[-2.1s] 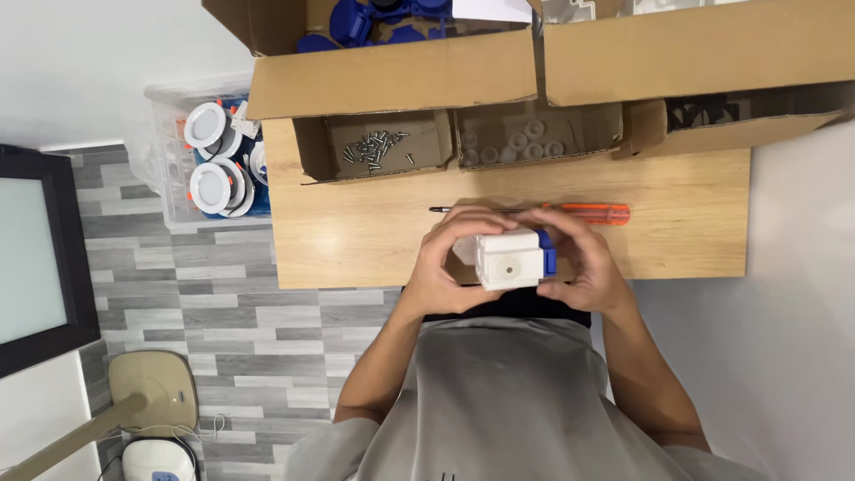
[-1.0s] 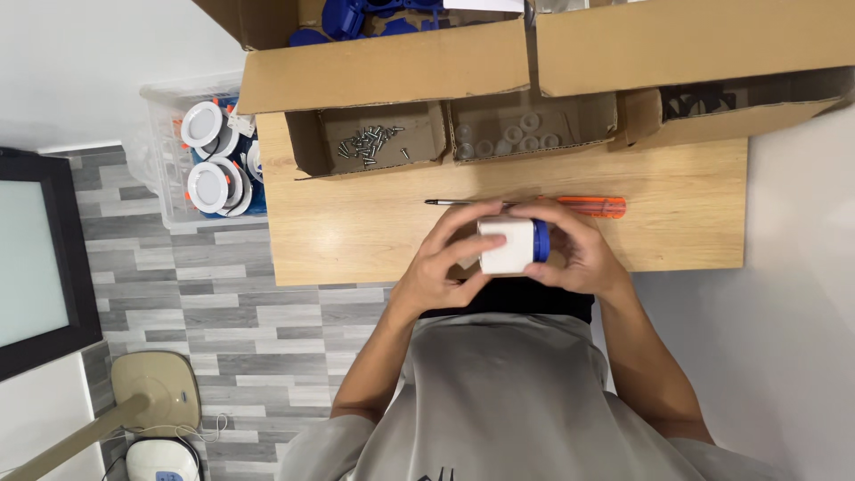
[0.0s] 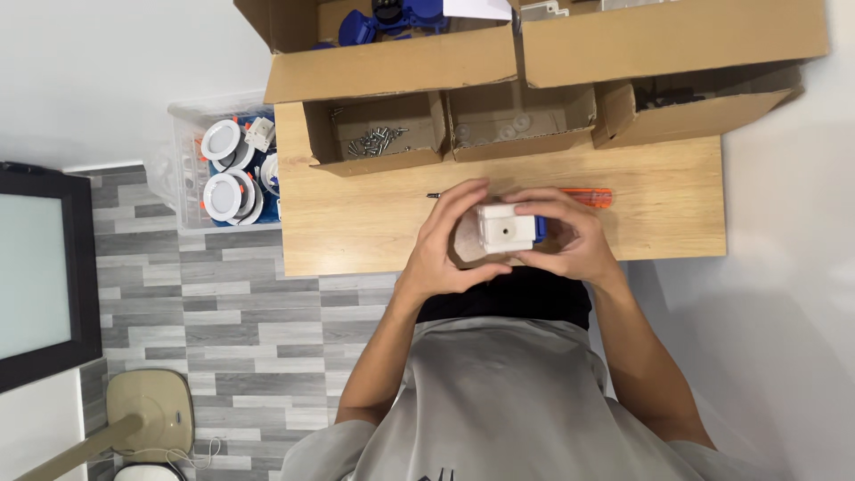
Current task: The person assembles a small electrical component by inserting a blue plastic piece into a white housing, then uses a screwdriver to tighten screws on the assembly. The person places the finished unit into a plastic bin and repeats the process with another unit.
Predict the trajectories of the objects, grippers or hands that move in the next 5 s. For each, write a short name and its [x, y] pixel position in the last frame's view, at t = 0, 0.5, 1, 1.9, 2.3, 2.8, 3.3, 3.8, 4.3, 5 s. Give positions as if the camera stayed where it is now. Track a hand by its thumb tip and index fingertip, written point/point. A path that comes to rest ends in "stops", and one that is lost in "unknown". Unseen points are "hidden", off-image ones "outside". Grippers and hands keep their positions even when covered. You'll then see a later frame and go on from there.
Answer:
assembled white socket with blue cover: [510, 228] [513, 229] [518, 229] [505, 227] [499, 229] [496, 233] [499, 237] [358, 227] [196, 171] [254, 175]
left hand: [512, 269]/[485, 189] [504, 267]/[491, 202] [498, 271]/[491, 186] [502, 253]/[497, 204] [490, 231]/[485, 202] [490, 234]/[495, 216] [495, 271]/[487, 209] [363, 259]/[321, 206] [201, 174]/[188, 174] [225, 180]/[212, 178]
right hand: [505, 256]/[511, 208] [511, 282]/[520, 192] [517, 263]/[531, 198] [512, 249]/[514, 192] [497, 252]/[501, 210] [499, 256]/[497, 225] [508, 263]/[512, 210] [506, 250]/[497, 218] [496, 245]/[485, 214] [493, 243]/[483, 213]

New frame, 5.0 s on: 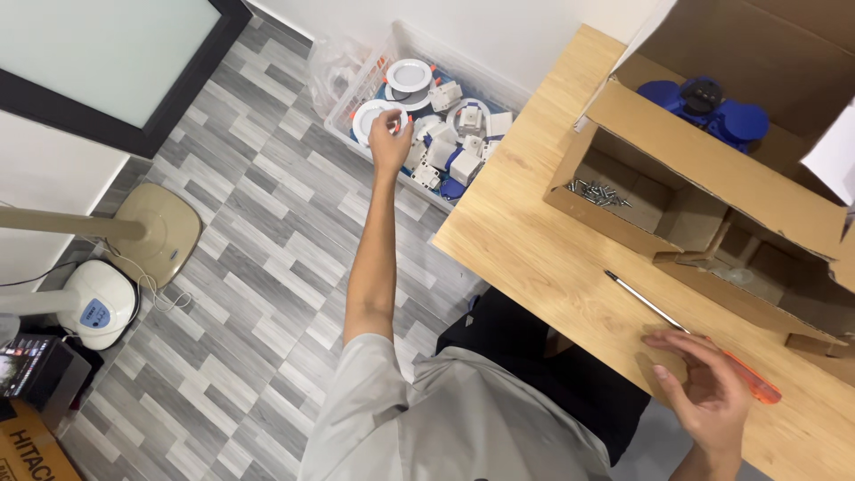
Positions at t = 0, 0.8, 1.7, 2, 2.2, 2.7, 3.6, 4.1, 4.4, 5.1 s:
blue socket piece with black core: hidden hidden hidden hidden hidden [705, 349] [670, 371] [661, 370] stops
left hand: [411, 122]/[400, 112] [804, 118]/[821, 85] [729, 104]/[759, 105] [827, 90]/[812, 51] outside [706, 390]/[762, 358] [681, 398]/[701, 366] [666, 392]/[691, 367] [681, 404]/[693, 364] [675, 411]/[689, 361]
right hand: [655, 368]/[669, 339] [655, 387]/[664, 362] [649, 382]/[659, 357] [648, 383]/[658, 359] [657, 389]/[668, 369] [818, 426]/[837, 417] outside outside outside outside

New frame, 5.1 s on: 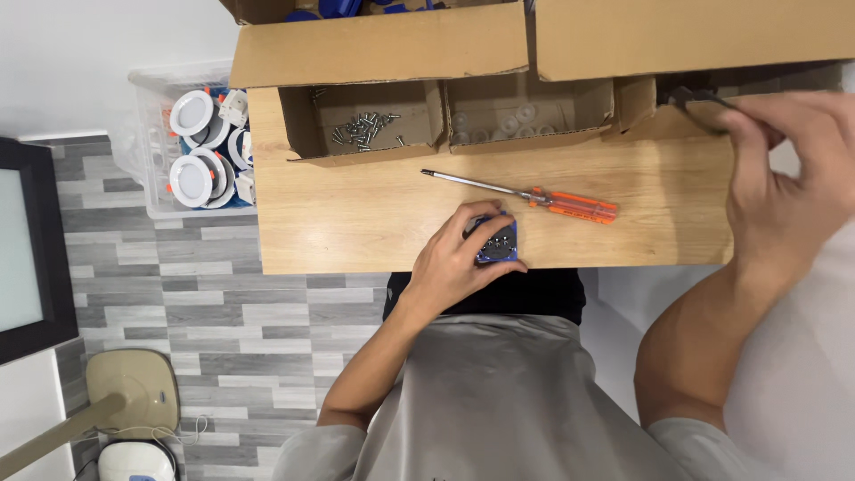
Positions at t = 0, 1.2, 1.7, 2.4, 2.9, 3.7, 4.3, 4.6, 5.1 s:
black rubber gasket: [708, 110] [505, 227] [503, 229] [499, 228] [499, 228] [500, 229] [498, 231] stops
left hand: [527, 268]/[506, 219] [489, 245]/[495, 252] [491, 243]/[496, 249] [488, 246]/[492, 250] [486, 245]/[492, 247] [482, 245]/[491, 247] [485, 260]/[485, 239] [499, 259]/[489, 211] [492, 256]/[490, 206]
right hand: [734, 96]/[741, 107] [532, 250]/[530, 237] [520, 244]/[518, 241] [520, 244]/[518, 245] [516, 240]/[514, 241] [519, 242]/[515, 247] [528, 242]/[523, 242] [528, 226]/[520, 218] [517, 222]/[511, 215]

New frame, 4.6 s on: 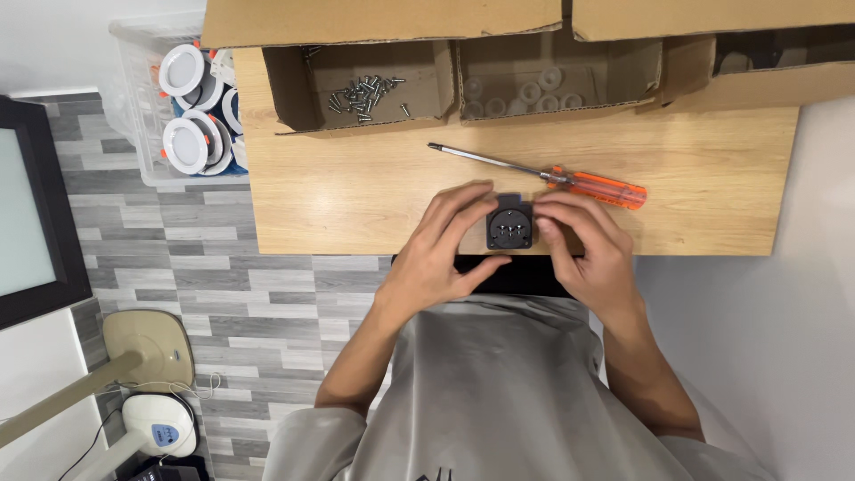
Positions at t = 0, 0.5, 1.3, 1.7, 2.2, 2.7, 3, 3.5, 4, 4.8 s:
blue socket piece with black core: [509, 226] [506, 227] [503, 233] [505, 227] [484, 230] [476, 227] [475, 230] [452, 234] [451, 229] [484, 258]
black rubber gasket: [509, 224] [506, 226] [503, 235] [508, 229] [487, 232] [480, 229] [478, 231] [453, 237] [453, 230] [488, 264]
white plastic housing: hidden hidden hidden outside outside outside outside [539, 203] [522, 211] [526, 218]
left hand: [508, 252]/[500, 200] [501, 246]/[501, 194] [505, 251]/[503, 200] [504, 250]/[506, 190] [487, 252]/[484, 209] [483, 249]/[478, 199] [488, 254]/[474, 197] [471, 265]/[447, 192] [448, 268]/[435, 181] [483, 288]/[483, 211]
right hand: [543, 216]/[534, 206] [530, 211]/[524, 202] [522, 214]/[523, 215] [551, 202]/[549, 197] outside outside outside [533, 232]/[532, 229] [517, 247]/[501, 248] [508, 241]/[507, 242]

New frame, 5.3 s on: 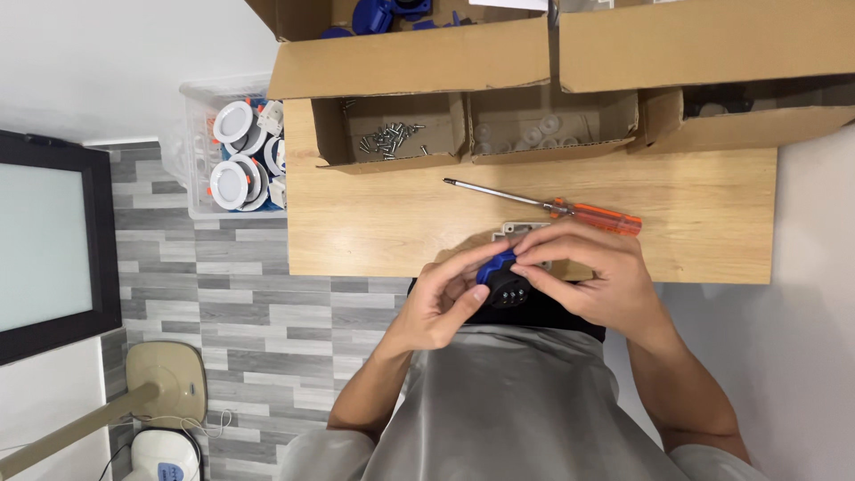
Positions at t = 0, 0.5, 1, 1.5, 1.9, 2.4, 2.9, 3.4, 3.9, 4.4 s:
blue socket piece with black core: [502, 281] [497, 268] [498, 263] [556, 267] [524, 245] [518, 245] [518, 243] [519, 239] [520, 234] [514, 242]
black rubber gasket: [506, 287] [497, 272] [500, 268] [540, 273] hidden hidden hidden hidden hidden hidden
white plastic housing: [521, 238] [521, 238] [521, 238] [513, 240] [504, 239] [500, 242] [502, 237] [503, 234] [503, 228] [511, 231]
left hand: [487, 284]/[509, 236] [476, 264]/[494, 237] [482, 262]/[484, 238] [489, 250]/[493, 227] [513, 266]/[504, 206] [517, 280]/[513, 208] [513, 261]/[521, 223] [507, 246]/[526, 224] [511, 248]/[527, 222] [515, 259]/[509, 226]
right hand: [515, 262]/[518, 266] [530, 258]/[532, 248] [542, 271]/[537, 246] [576, 287]/[578, 250] [520, 266]/[534, 242] [515, 263]/[522, 244] [513, 259]/[518, 243] [512, 266]/[518, 240] [512, 266]/[515, 239] [488, 151]/[511, 157]

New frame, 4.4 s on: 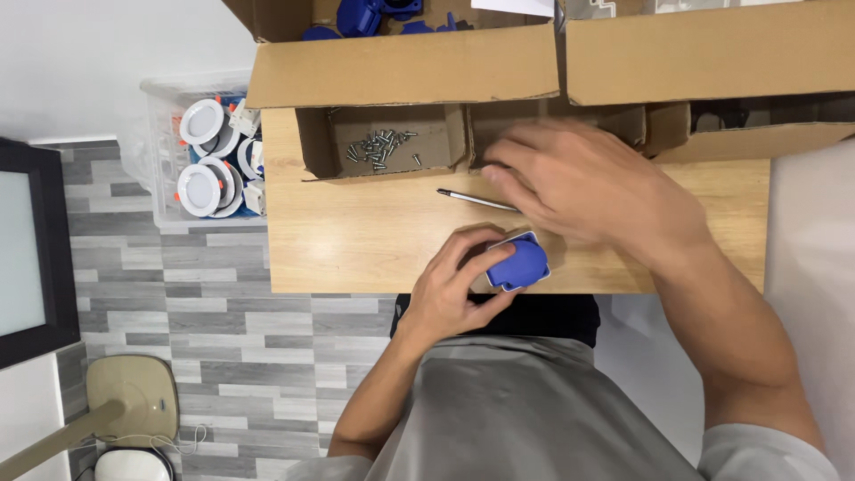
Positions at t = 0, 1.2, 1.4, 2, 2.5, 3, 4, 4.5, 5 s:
blue socket piece with black core: [517, 263] [522, 272] [518, 269] [514, 281] [515, 284] [515, 284] [535, 309] [547, 313] [522, 294]
white plastic housing: [513, 251] [533, 269] [527, 273] [515, 267] [516, 270] [514, 274] [541, 275] [548, 272] [530, 274]
small white plastic ring plug: hidden [498, 154] [546, 210] [575, 269] [571, 279] [551, 282] [563, 295] [575, 284] hidden
left hand: [518, 280]/[513, 247] [515, 300]/[526, 283] [485, 295]/[524, 279] [511, 303]/[519, 268] [519, 310]/[529, 274] [520, 301]/[524, 275] [529, 309]/[538, 312] [547, 311]/[551, 323] [522, 317]/[521, 286]
right hand: [492, 171]/[513, 175] [486, 187]/[496, 166] [543, 220]/[554, 218] [570, 287]/[578, 259] [576, 296]/[574, 271] [555, 293]/[555, 275] [560, 304]/[562, 291] [588, 285]/[571, 273] [542, 323]/[557, 288]

